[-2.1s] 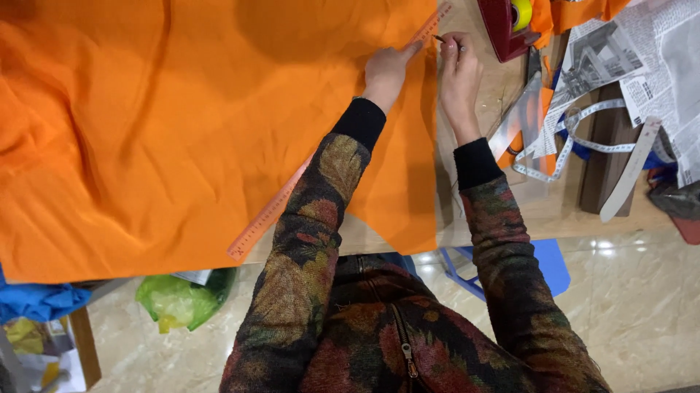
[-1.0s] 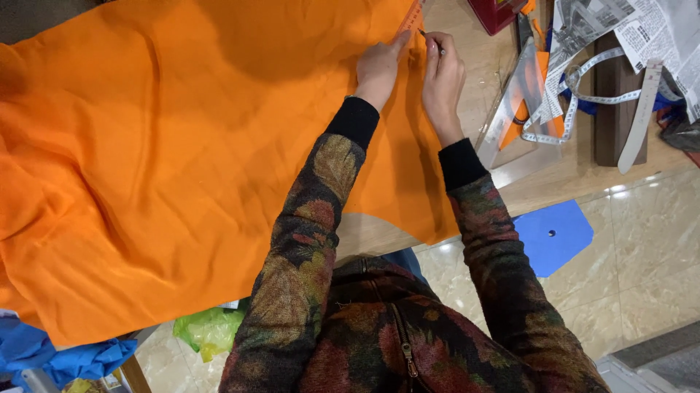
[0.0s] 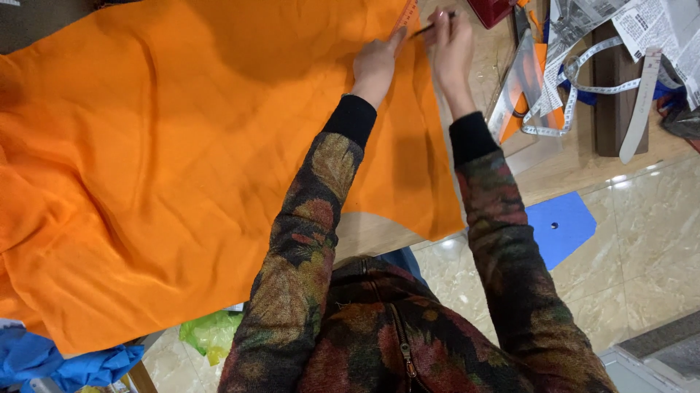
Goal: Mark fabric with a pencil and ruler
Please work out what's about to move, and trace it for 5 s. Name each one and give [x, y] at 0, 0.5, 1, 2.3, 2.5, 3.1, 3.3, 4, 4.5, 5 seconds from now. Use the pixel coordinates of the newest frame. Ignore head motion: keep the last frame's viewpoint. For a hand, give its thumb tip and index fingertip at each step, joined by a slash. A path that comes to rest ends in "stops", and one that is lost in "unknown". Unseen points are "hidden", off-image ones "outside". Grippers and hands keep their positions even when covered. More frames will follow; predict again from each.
long clear straight ruler: [339, 133] [341, 131] [354, 130] [362, 119] [363, 116] [366, 113] [362, 115] [348, 118] stops
thin dark pencil: [429, 26] [396, 100] [418, 121] [387, 129] [415, 77] [410, 151] [402, 153] [340, 192] [356, 154] [329, 195]
left hand: [380, 54]/[402, 27] [375, 54]/[403, 27] [372, 88]/[376, 90] [347, 148]/[368, 112] [347, 147]/[371, 108] [351, 141]/[367, 110] [340, 150]/[346, 141] [316, 193]/[327, 165] stops
right hand: [442, 13]/[432, 22] [393, 98]/[391, 103] [431, 123]/[420, 117] [398, 120]/[388, 122] [425, 75]/[413, 75] [432, 149]/[414, 150] [423, 154]/[406, 151] [335, 197]/[332, 190] [359, 156]/[351, 156] [330, 195]/[326, 194]

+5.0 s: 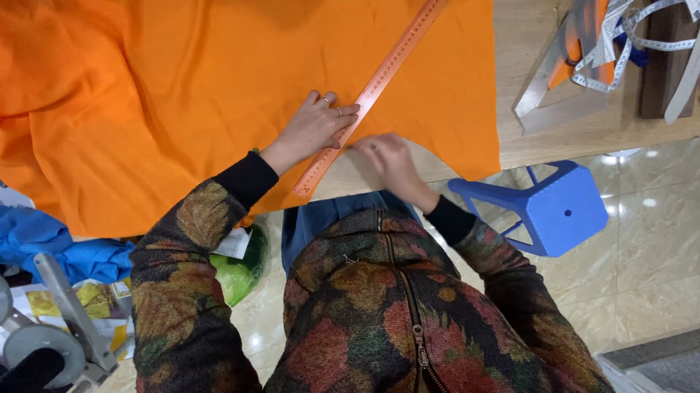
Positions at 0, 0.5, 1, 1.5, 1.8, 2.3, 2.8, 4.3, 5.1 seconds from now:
long clear straight ruler: [386, 72] [380, 68] [374, 67] [376, 68] [374, 68] [374, 69] [378, 69] [382, 65] [354, 77]
thin dark pencil: [359, 146] [332, 170] [315, 188] [316, 187] [340, 151] [314, 186] [333, 164] [377, 135] [403, 144]
left hand: [339, 150]/[353, 122] [310, 167]/[351, 111] [311, 171]/[351, 108] [311, 172]/[351, 108] [310, 171]/[350, 108] [311, 172]/[350, 109] [311, 173]/[350, 110] [323, 164]/[348, 114] [313, 150]/[295, 147]
right hand: [359, 146]/[355, 145] [329, 184]/[330, 181] [321, 202]/[312, 195] [323, 197]/[315, 192] [341, 159]/[337, 156] [317, 199]/[310, 192] [334, 171]/[334, 170] [379, 136]/[369, 133] [410, 144]/[400, 142]

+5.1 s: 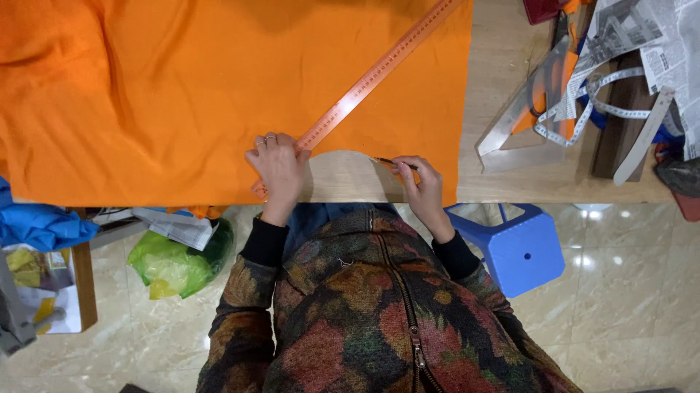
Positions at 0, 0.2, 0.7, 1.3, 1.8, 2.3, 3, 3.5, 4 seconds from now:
long clear straight ruler: [360, 92] [361, 90] [405, 125] [390, 105] [377, 108] stops
thin dark pencil: [396, 163] [399, 161] [451, 114] [469, 93] [462, 102] [458, 102] [456, 104] [454, 104] [464, 102]
left hand: [308, 154]/[291, 147] [304, 150]/[293, 151] [335, 193]/[316, 171] [324, 187]/[315, 176] [321, 177]/[307, 168] stops
right hand: [402, 164]/[394, 161] [405, 160]/[396, 159] [465, 124]/[451, 118] [476, 107]/[465, 97] [470, 114]/[459, 104] [469, 114]/[457, 104] [466, 116]/[455, 107] [466, 116]/[455, 107] [469, 106]/[458, 97]

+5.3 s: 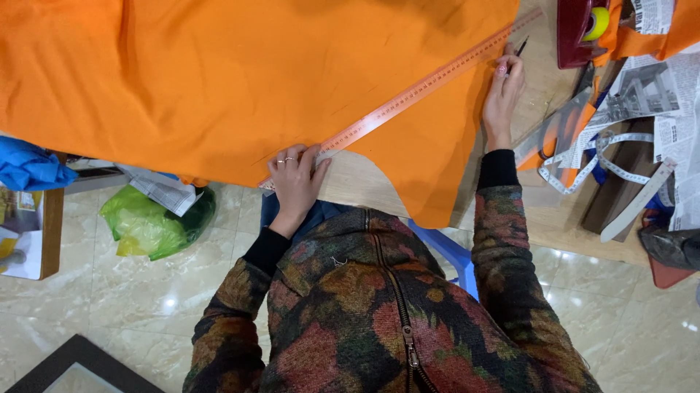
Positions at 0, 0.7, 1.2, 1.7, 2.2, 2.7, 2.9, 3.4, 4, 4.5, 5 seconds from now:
long clear straight ruler: [402, 100] [401, 100] [402, 98] [403, 97] [407, 98] [407, 102] [409, 102] [409, 105] [409, 106] [404, 109] [393, 116]
thin dark pencil: [517, 53] [518, 52] [518, 50] [520, 50] [436, 126] [376, 150] [376, 152] [459, 105] [450, 111] [458, 116] [511, 78]
left hand: [328, 156]/[317, 147] [327, 156]/[317, 147] [328, 155]/[318, 146] [328, 155]/[318, 145] [347, 142]/[351, 137] [375, 121]/[401, 111] [379, 121]/[405, 108] [383, 120]/[409, 108] [384, 119]/[411, 107] [425, 91]/[440, 85] [420, 90]/[457, 79]
right hand: [505, 65]/[496, 64] [505, 64]/[496, 61] [504, 64]/[494, 60] [509, 63]/[500, 57] [439, 124]/[428, 131] [380, 151]/[373, 151] [379, 152]/[372, 152] [463, 108]/[454, 109] [453, 112]/[444, 114] [470, 117]/[458, 116] [526, 75]/[515, 74]

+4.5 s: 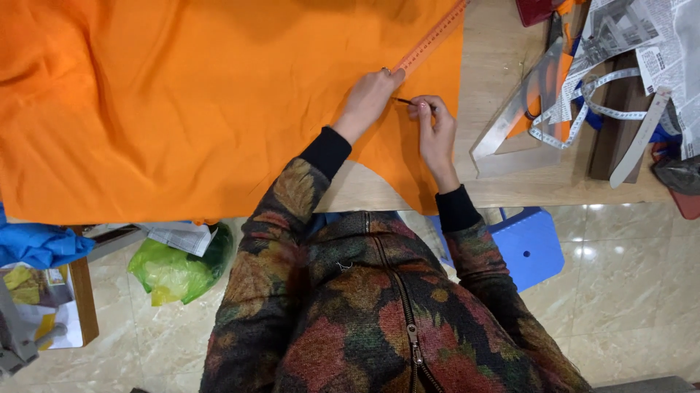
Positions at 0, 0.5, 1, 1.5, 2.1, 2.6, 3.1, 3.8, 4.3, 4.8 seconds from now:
long clear straight ruler: [367, 107] [361, 116] [360, 112] [364, 113] [366, 113] [364, 111] [356, 107] [343, 116] [379, 189] [519, 75]
thin dark pencil: [412, 104] [458, 52] [422, 101] [479, 38] [451, 58] [489, 23] [484, 130] [455, 159] [479, 170] [522, 146]
left hand: [384, 85]/[396, 75] [380, 85]/[414, 64] [400, 79]/[412, 69] [395, 71]/[432, 54] [402, 74]/[434, 55] [398, 64]/[435, 47] [368, 99]/[378, 79] [322, 147]/[311, 151] [356, 190]/[333, 198] [348, 163]/[342, 146]
right hand: [423, 101]/[414, 103] [471, 46]/[461, 47] [423, 98]/[416, 102] [493, 29]/[480, 34] [453, 61]/[448, 64] [499, 22]/[486, 20] [495, 128]/[481, 120] [463, 156]/[448, 146] [412, 193]/[415, 167] [505, 109]/[526, 101]

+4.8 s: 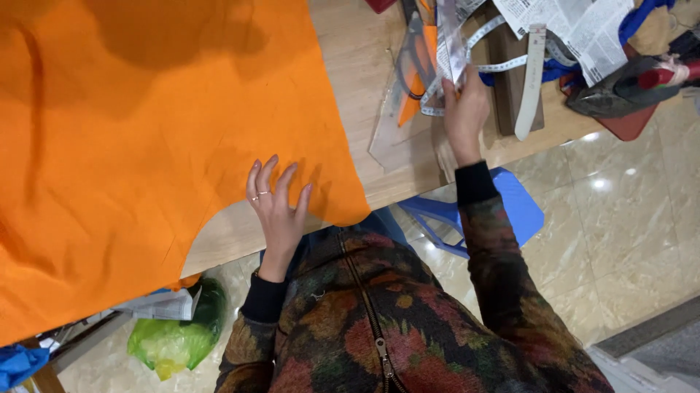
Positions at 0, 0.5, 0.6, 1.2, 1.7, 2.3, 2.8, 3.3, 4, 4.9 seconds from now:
long clear straight ruler: [447, 44] [425, 48] stops
thin dark pencil: [466, 111] [501, 71] [510, 81] [447, 131] [399, 168] [332, 182] [332, 181] [309, 153] [318, 149] hidden
left hand: [307, 181]/[296, 167] [311, 177]/[302, 164] [314, 176]/[306, 163] [295, 181]/[288, 172] [221, 165]/[217, 152] [44, 212]/[36, 210] [79, 212]/[78, 207] [267, 134]/[275, 127] [276, 131]/[286, 132] [25, 170]/outside
right hand: [446, 80]/[464, 65] [433, 74]/[443, 57] [440, 90]/[453, 70] [465, 123]/[451, 110] [402, 170]/[395, 153] [336, 189]/[327, 171] [338, 181]/[324, 166] [318, 157]/[307, 154] [311, 149]/[301, 150] [261, 189]/[251, 161]

